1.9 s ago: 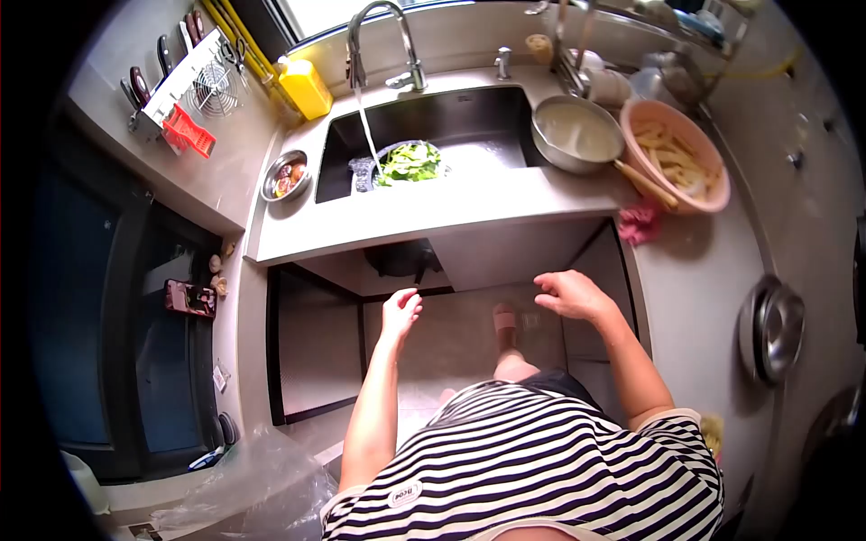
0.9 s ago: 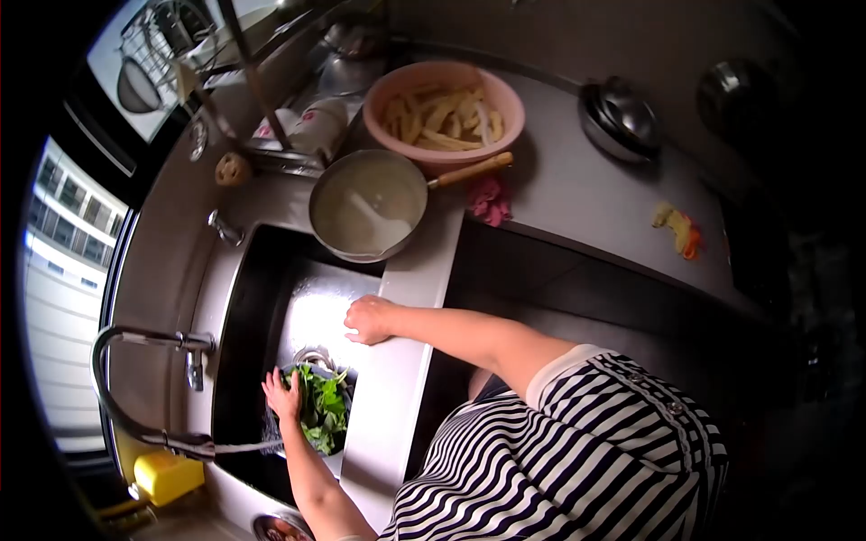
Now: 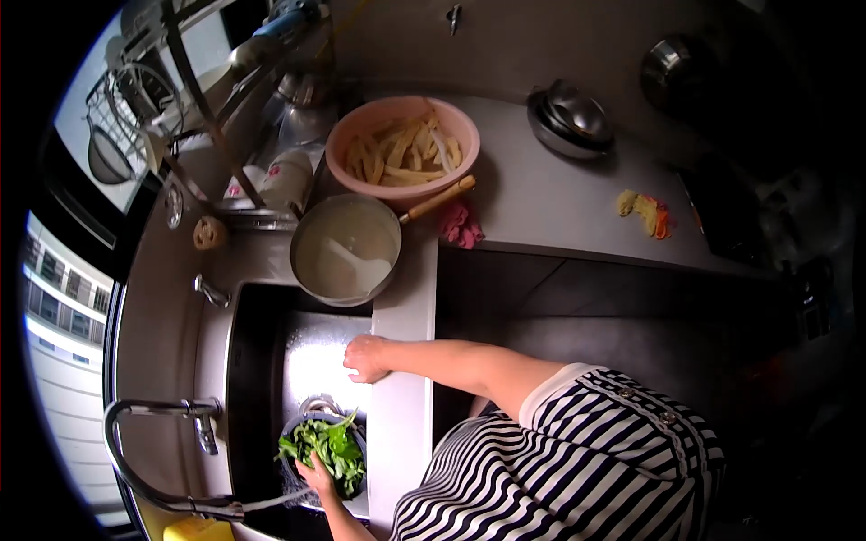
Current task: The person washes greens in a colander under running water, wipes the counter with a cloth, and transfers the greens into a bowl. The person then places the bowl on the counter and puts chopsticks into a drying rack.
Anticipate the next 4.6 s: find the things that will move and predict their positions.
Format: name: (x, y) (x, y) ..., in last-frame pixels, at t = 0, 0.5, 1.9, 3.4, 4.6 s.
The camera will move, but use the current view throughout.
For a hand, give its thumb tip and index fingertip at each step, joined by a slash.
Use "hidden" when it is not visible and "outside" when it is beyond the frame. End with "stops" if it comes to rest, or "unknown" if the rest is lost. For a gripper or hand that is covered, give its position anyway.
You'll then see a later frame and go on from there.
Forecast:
left hand: (312, 453)/(293, 457) (309, 453)/(291, 456) (343, 442)/(312, 430) (332, 432)/(308, 433) (343, 441)/(312, 429)

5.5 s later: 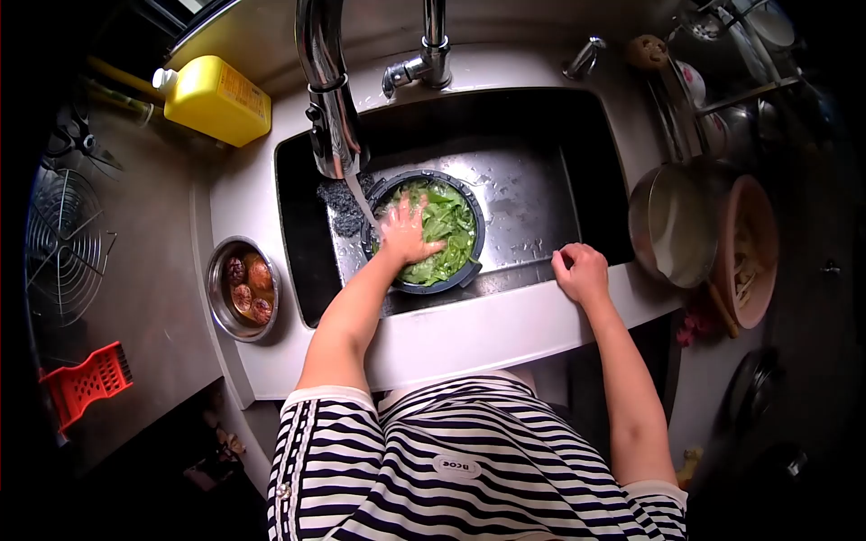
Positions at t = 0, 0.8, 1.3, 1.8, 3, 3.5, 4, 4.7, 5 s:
leafy greens: (430, 233) (428, 230) (432, 235) (433, 235) (417, 223) (427, 234) (418, 236) (400, 238) (398, 238)
dark round basin: (424, 233) (424, 233) (424, 233) (424, 233) (424, 233) (424, 233) (413, 235) (400, 241) (398, 239)
left hand: (444, 246)/(422, 197) (453, 259)/(450, 211) (415, 212)/(420, 198) (440, 259)/(429, 203) (456, 248)/(451, 218) (432, 229)/(421, 195) (416, 230)/(399, 203) (439, 245)/(402, 199) (432, 247)/(404, 202)

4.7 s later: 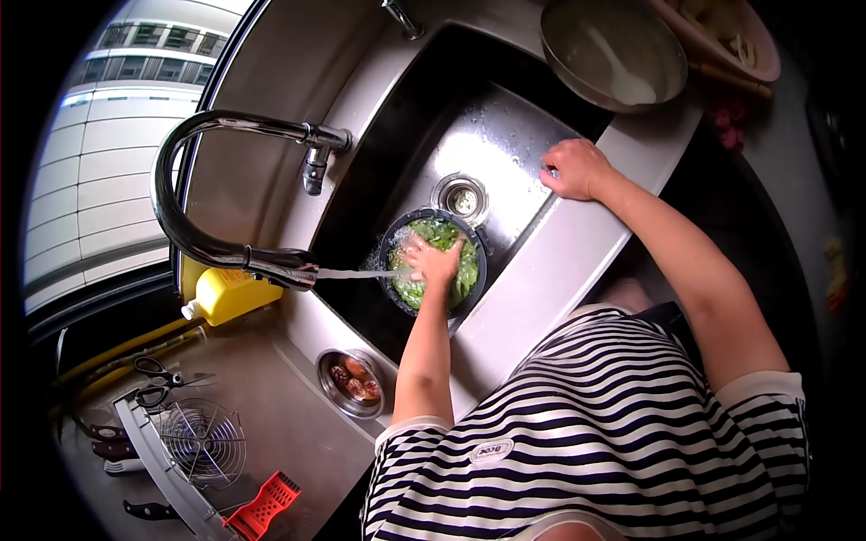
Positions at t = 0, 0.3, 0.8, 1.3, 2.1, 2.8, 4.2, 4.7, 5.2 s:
saucepan with wooden handle: (613, 51) (613, 51) (613, 51) (613, 51) (613, 51) (610, 46) (443, 147) (465, 133) (462, 131)
left hand: (464, 243)/(409, 235) (462, 248)/(416, 234) (466, 273)/(427, 254) (455, 273)/(431, 256) (455, 284)/(433, 271) (456, 300)/(447, 303) (451, 303)/(448, 311) (450, 302)/(445, 309) (454, 300)/(454, 313)
right hand: (548, 174)/(559, 172) (546, 172)/(558, 169) (546, 173)/(558, 170) (551, 178)/(563, 174) (590, 136)/(591, 137) (666, 90)/(666, 100) (491, 136)/(498, 144) (510, 126)/(515, 134) (512, 120)/(526, 113)

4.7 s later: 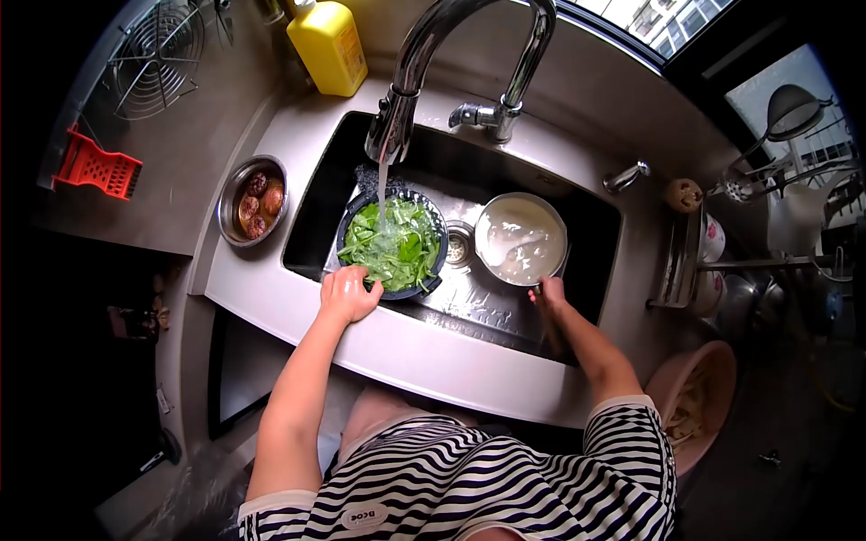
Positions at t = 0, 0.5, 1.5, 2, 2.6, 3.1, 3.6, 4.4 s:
steel colander with spout: outside outside outside outside outside (632, 493) (638, 475) (638, 409)
bunch of chopsticks: hidden hidden outside outside outside (569, 469) (602, 520) outside
left hand: (378, 283)/(366, 278) (380, 285)/(365, 287) (465, 344)/(461, 324) (473, 361)/(469, 340) outside/(656, 520) (609, 492)/(624, 470) (602, 479)/(614, 461) (585, 435)/(585, 400)
right hand: (538, 278)/(531, 283) (549, 285)/(556, 293) outside outside outside (639, 535)/(655, 530) outside outside

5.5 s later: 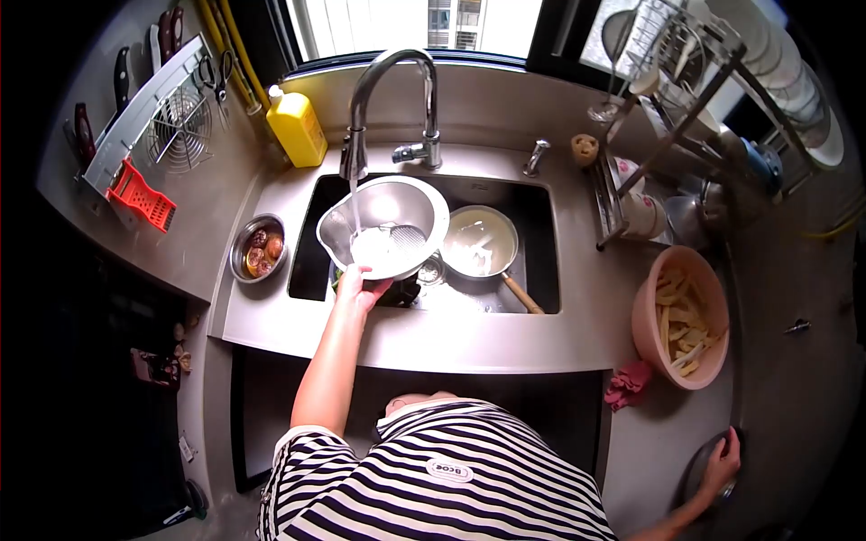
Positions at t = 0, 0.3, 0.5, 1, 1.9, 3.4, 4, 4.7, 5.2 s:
steel colander with spout: (384, 227) (370, 242) (360, 215) (362, 222) (357, 240) (391, 221) (378, 242) (382, 248) (401, 242)
left hand: (370, 266)/(372, 262) (341, 279)/(340, 264) (344, 253)/(351, 247) (339, 255)/(352, 255) (324, 271)/(328, 268) (374, 260)/(378, 256) (348, 247)/(324, 226) (352, 255)/(327, 235) (364, 231)/(368, 233)
right hand: (725, 442)/(733, 428) (591, 343)/(589, 325) (464, 304)/(457, 290) (436, 324)/(448, 293) (433, 290)/(444, 288) (436, 248)/(448, 242) (404, 272)/(406, 269) (403, 279)/(406, 277) (422, 265)/(426, 262)

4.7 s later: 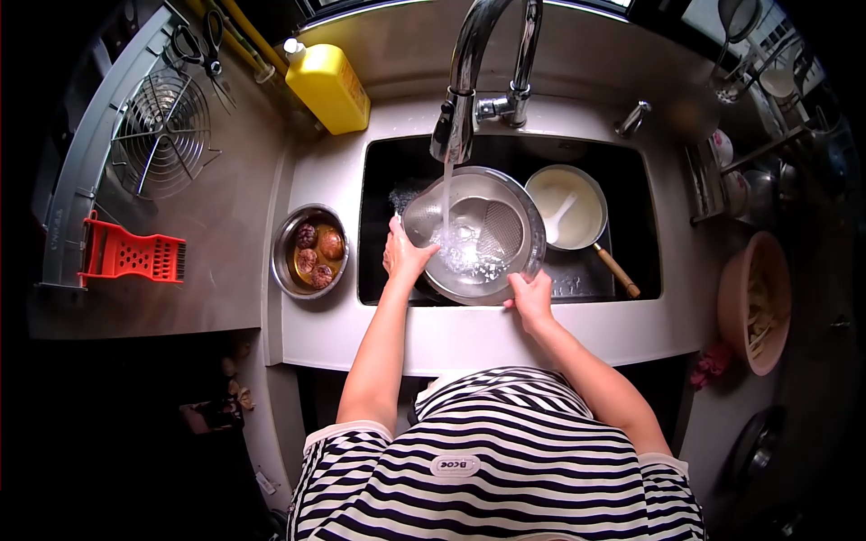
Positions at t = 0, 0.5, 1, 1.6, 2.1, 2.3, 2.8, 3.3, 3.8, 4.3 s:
steel colander with spout: (475, 234) (496, 224) (515, 226) (559, 212) (583, 252) (575, 244) (467, 218) (511, 219) (575, 232) (564, 229)
left hand: (433, 242)/(395, 220) (439, 207)/(443, 208) (461, 203)/(460, 198) (562, 246)/(592, 209) (606, 305)/(632, 282) (598, 300)/(623, 267) (460, 265)/(458, 227) (455, 237)/(452, 218) (574, 231)/(595, 229) (549, 210)/(567, 200)
right hand: (510, 274)/(511, 270) (537, 261)/(538, 254) (561, 253)/(557, 266) (539, 235)/(527, 232) (560, 281)/(548, 278) (549, 267)/(537, 264) (487, 246)/(493, 232) (573, 222)/(581, 219) (537, 293)/(540, 285) (556, 293)/(547, 265)

